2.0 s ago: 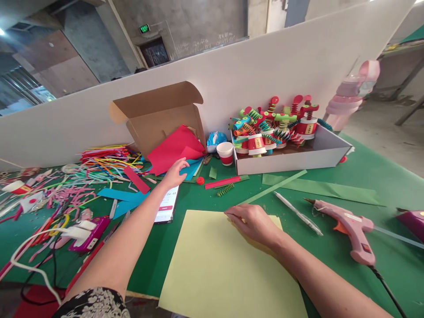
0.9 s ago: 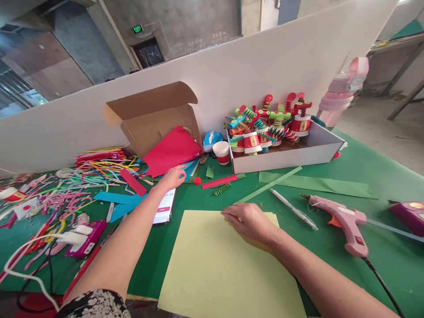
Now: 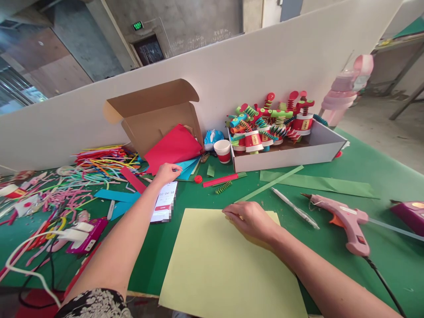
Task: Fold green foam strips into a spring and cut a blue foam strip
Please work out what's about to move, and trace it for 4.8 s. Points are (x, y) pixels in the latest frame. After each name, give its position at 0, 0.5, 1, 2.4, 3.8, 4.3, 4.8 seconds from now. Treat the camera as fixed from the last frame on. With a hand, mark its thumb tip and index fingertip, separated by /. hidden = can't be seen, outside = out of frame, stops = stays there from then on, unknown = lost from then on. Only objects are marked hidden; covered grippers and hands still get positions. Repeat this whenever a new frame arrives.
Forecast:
pale yellow-green sheet: (227, 262) (227, 262) (227, 262) (227, 262) (168, 149) (171, 157) (169, 160)
long blue foam strip: (119, 196) (119, 196) (121, 196) (256, 195) (284, 177) (283, 179) (282, 184)
left hand: (179, 171)/(182, 172) (187, 172)/(190, 169) (140, 199)/(144, 198) (228, 213)/(233, 198) (169, 156)/(176, 149) (177, 164)/(182, 157) (177, 172)/(180, 166)
right hand: (226, 212)/(224, 218) (226, 211)/(224, 218) (226, 212)/(224, 219) (249, 187)/(249, 172) (278, 169)/(276, 165) (278, 169)/(275, 166) (276, 171)/(270, 168)

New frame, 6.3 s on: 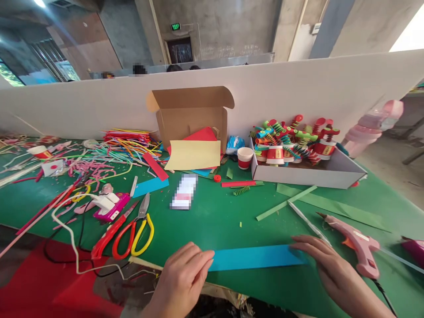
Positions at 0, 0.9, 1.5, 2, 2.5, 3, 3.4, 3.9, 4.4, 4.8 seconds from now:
long blue foam strip: (255, 257) (248, 271) (250, 286) (248, 283) (243, 277) (243, 274) (246, 278) (252, 272) (260, 266) (250, 285)
left hand: (207, 259)/(216, 259) (246, 297)/(251, 265) (248, 296)/(263, 285) (231, 288)/(245, 285) (203, 278)/(213, 275) (207, 264)/(202, 276) (201, 272)/(206, 277) (202, 272)/(209, 273) outside/(270, 306) (237, 282)/(243, 279)
right hand: (308, 258)/(290, 250) (273, 289)/(262, 270) (260, 309)/(251, 280) (267, 306)/(263, 286) (290, 286)/(285, 285) (288, 271)/(291, 278) (299, 282)/(298, 288) (282, 296)/(278, 294) (260, 280)/(245, 279) (278, 293)/(265, 295)

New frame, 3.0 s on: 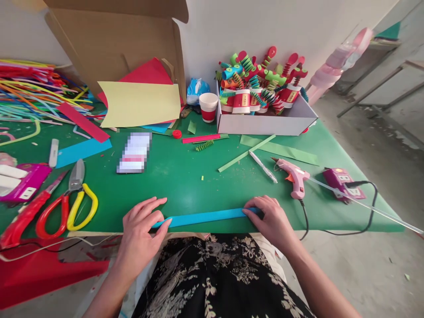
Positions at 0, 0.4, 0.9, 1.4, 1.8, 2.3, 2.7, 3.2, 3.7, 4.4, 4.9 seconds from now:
long blue foam strip: (204, 217) (207, 220) (211, 215) (217, 209) (207, 226) (214, 213) (210, 214) (210, 223) (209, 221) stops
left hand: (168, 218)/(163, 228) (162, 225)/(167, 228) (161, 226)/(168, 225) (213, 274)/(222, 239) (195, 227)/(202, 222) (172, 205)/(181, 194) (202, 227)/(208, 207) (197, 232)/(204, 224) (198, 228)/(204, 227) (197, 219)/(196, 227) (196, 215)/(195, 225)
right hand: (244, 207)/(246, 211) (252, 213)/(250, 217) (235, 227)/(233, 225) (215, 222)/(204, 222) (231, 227)/(221, 230) (253, 204)/(257, 197) (217, 234)/(211, 214) (218, 236)/(213, 223) (220, 230)/(216, 227) (228, 217)/(234, 224) (229, 214)/(235, 221)

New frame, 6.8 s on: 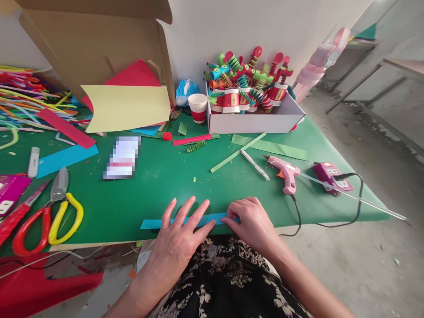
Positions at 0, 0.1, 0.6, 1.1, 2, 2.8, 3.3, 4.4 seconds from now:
left hand: (200, 229)/(216, 221) (200, 230)/(215, 222) (195, 229)/(215, 222) (195, 230)/(214, 223) (193, 231)/(212, 224) (202, 236)/(210, 226) (196, 249)/(196, 221) (145, 219)/(149, 224)
right hand: (222, 215)/(229, 220) (225, 215)/(232, 220) (250, 212)/(247, 212) (257, 209)/(252, 206) (230, 253)/(228, 219) (207, 275)/(204, 219) (207, 268)/(199, 224) (190, 264)/(180, 221)

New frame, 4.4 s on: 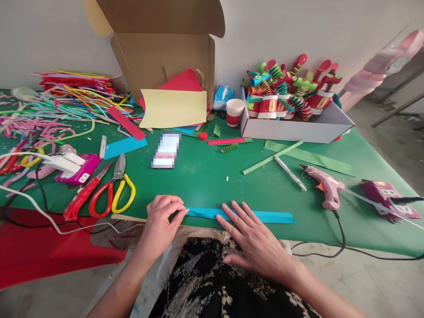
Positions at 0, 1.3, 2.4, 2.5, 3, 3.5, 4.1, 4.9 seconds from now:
left hand: (185, 208)/(186, 213) (185, 209)/(186, 218) (185, 210)/(185, 219) (185, 210)/(186, 219) (205, 224)/(208, 209) (205, 231)/(208, 212) (208, 231)/(215, 212) (205, 230)/(215, 213)
right hand: (222, 258)/(216, 215) (216, 207)/(220, 211) (216, 208)/(221, 212) (217, 209)/(221, 213) (218, 209)/(221, 212) (217, 208)/(221, 211) (217, 211)/(221, 212) (267, 205)/(264, 199)

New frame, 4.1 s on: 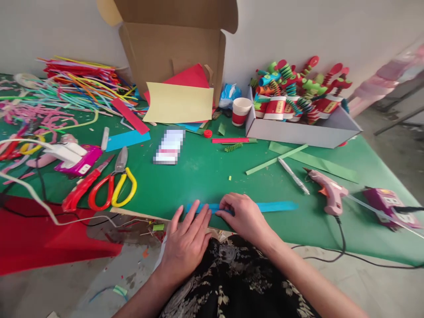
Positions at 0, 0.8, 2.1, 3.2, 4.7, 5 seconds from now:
left hand: (208, 230)/(216, 211) (206, 229)/(217, 212) (215, 208)/(212, 217) (224, 223)/(243, 216) (220, 220)/(240, 219) (215, 218)/(239, 218)
right hand: (218, 210)/(223, 211) (270, 207)/(266, 200) (248, 211)/(254, 217) (249, 211)/(254, 215) (247, 259)/(243, 217) (261, 252)/(255, 214)

